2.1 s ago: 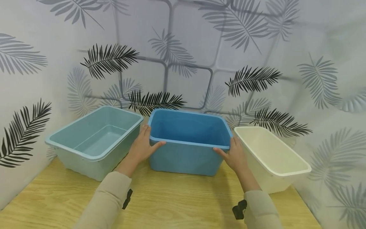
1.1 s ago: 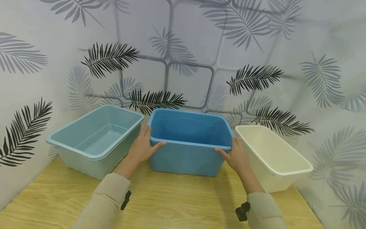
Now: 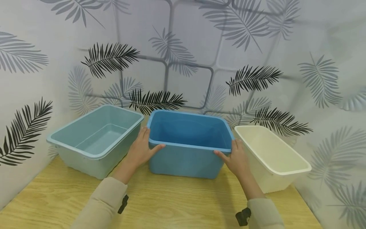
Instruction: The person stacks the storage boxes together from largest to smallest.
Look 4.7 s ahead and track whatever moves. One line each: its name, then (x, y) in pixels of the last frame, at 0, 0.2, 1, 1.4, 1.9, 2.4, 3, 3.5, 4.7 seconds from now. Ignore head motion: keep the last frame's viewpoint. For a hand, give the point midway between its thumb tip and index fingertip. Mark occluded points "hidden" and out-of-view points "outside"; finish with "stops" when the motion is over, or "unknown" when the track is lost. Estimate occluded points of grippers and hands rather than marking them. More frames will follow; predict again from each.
deep blue plastic storage box: (189, 143) (189, 143) (189, 145) (189, 145) (189, 145) (189, 147) (189, 148) (189, 149) (188, 151)
left hand: (160, 135) (160, 135) (160, 136) (159, 137) (159, 137) (159, 138) (158, 139) (158, 141) (157, 143)
right hand: (221, 143) (222, 144) (222, 145) (222, 146) (222, 146) (222, 147) (223, 149) (223, 150) (223, 153)

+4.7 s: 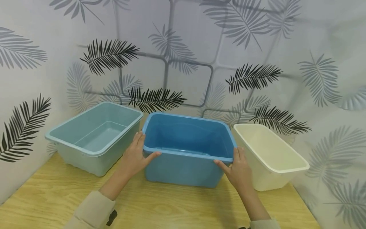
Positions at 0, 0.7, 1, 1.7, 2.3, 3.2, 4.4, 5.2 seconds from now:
deep blue plastic storage box: (188, 149) (188, 150) (187, 150) (187, 152) (188, 153) (187, 156) (187, 159) (186, 161)
left hand: (156, 141) (155, 142) (155, 143) (154, 145) (154, 146) (153, 149) (151, 152) (150, 154)
right hand: (222, 151) (222, 153) (222, 153) (223, 155) (223, 156) (224, 159) (225, 163) (226, 166)

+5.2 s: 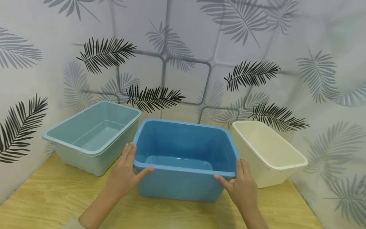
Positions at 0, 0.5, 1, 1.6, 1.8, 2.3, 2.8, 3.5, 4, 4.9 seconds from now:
left hand: (149, 153) (148, 155) (147, 156) (147, 155) (148, 155) (167, 157) (169, 157) (147, 153) (137, 152) (103, 145)
right hand: (224, 164) (225, 165) (224, 167) (225, 165) (227, 165) (233, 165) (232, 165) (211, 156) (191, 153) (154, 147)

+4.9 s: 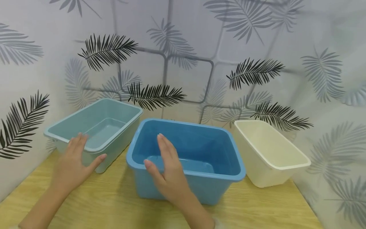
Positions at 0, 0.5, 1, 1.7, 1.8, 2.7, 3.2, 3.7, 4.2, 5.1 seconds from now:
pale teal plastic storage box: (95, 134) (95, 134) (95, 134) (95, 134) (95, 134) (95, 134) (94, 136) (92, 138) (89, 140) (84, 144)
left hand: (104, 142) (84, 135) (79, 137) (84, 137) (84, 137) (82, 139) unknown
right hand: (155, 145) (119, 150) (107, 159) (108, 152) (109, 151) (107, 153) (103, 158) (100, 162) (98, 162) (114, 149)

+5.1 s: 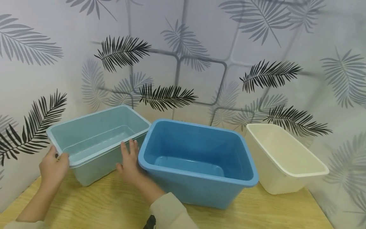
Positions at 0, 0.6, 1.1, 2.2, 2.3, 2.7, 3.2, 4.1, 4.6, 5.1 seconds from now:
left hand: (69, 146) (61, 145) unknown
right hand: (127, 149) (126, 150) (124, 153) (124, 156) (124, 156) (122, 159) (120, 162) (116, 163) (123, 153) (127, 154)

